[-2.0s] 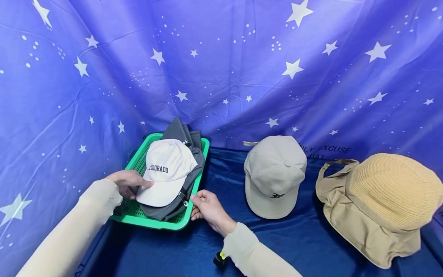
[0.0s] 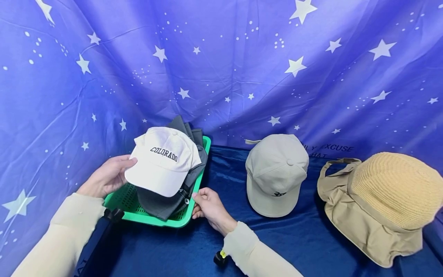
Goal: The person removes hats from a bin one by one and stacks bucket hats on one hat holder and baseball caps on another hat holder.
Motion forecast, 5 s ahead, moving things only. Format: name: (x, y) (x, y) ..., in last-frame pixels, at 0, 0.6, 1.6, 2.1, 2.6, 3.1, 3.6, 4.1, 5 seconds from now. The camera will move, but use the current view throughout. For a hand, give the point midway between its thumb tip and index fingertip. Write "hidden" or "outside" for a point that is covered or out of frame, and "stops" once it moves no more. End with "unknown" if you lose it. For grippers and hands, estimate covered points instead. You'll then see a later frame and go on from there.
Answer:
white COLORADO baseball cap: (164, 157) (183, 147) (217, 172) (234, 178) (259, 173) (284, 166) (286, 166) (282, 170) (277, 171)
left hand: (144, 159) (163, 157) (198, 186) (206, 163) (225, 146) (252, 142) (260, 143) (260, 153) (256, 150)
right hand: (198, 197) (197, 196) (257, 168) (277, 162) (310, 154) (329, 142) (326, 144) (317, 158) (313, 159)

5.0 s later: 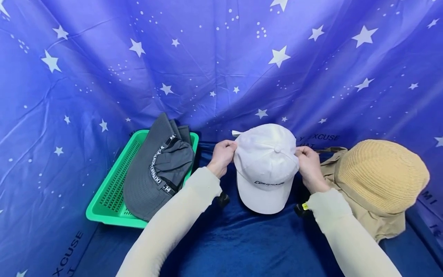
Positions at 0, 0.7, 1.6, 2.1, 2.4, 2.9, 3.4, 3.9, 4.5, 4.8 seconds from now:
left hand: (244, 145) (249, 142) (236, 145) (239, 159) (243, 170) (245, 170) (244, 170) (242, 168) (242, 169) (242, 172)
right hand: (301, 152) (301, 148) (301, 155) (305, 150) (305, 164) (304, 169) (303, 169) (301, 179) (300, 179) (305, 180)

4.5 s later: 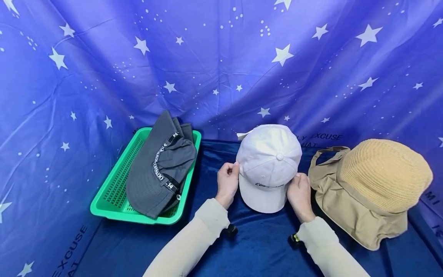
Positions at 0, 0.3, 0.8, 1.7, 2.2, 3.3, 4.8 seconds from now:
left hand: (244, 167) (244, 170) (246, 180) (210, 185) (184, 181) (141, 176) (126, 170)
right hand: (302, 178) (307, 179) (292, 192) (244, 200) (219, 205) (190, 202) (188, 202)

